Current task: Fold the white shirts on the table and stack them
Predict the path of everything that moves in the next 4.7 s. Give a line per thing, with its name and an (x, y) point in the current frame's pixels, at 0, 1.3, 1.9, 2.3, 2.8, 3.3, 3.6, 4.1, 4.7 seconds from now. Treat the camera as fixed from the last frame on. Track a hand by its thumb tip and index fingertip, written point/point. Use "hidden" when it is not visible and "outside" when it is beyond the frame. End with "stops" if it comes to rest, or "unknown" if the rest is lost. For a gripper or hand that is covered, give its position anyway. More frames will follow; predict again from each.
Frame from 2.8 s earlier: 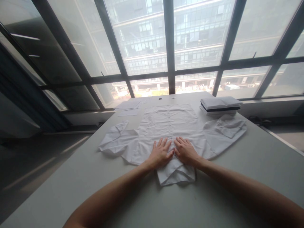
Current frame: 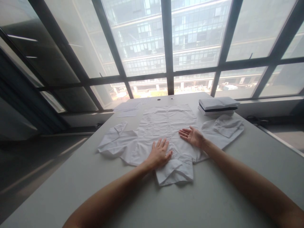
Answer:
right hand: (189, 127)/(183, 127) (187, 128)/(179, 129) (201, 123)/(196, 121) (193, 124)/(183, 124) (195, 124)/(186, 124) (199, 122)/(192, 122) stops

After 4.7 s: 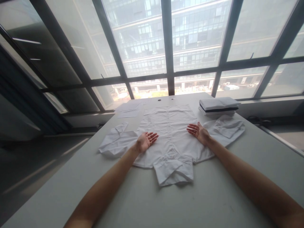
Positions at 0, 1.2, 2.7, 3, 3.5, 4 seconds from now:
left hand: (149, 133)/(153, 132) (139, 129)/(144, 128) (157, 140)/(158, 135) stops
right hand: (198, 123)/(191, 122) (198, 123)/(191, 123) (197, 123)/(191, 124) (184, 127)/(179, 127) (193, 121)/(187, 121) (205, 119)/(199, 116)

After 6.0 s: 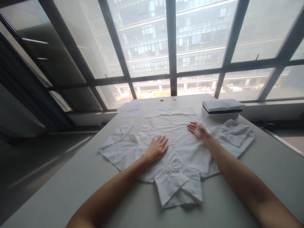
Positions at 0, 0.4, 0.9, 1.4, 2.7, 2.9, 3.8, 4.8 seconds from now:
left hand: (167, 147)/(168, 139) (167, 146)/(168, 139) (152, 139)/(152, 133) (150, 137)/(149, 132) (155, 138)/(155, 133) (156, 139)/(156, 133) (156, 139)/(156, 133) (166, 147)/(166, 137)
right hand: (194, 123)/(192, 122) (208, 119)/(205, 119) (208, 119)/(204, 120) stops

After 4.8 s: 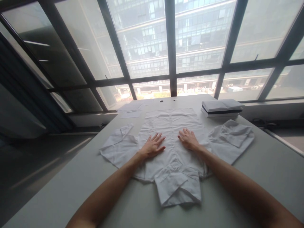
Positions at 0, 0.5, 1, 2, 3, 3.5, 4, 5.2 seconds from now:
left hand: (166, 147)/(166, 138) (165, 148)/(165, 138) (165, 147)/(165, 138) (169, 150)/(171, 142) stops

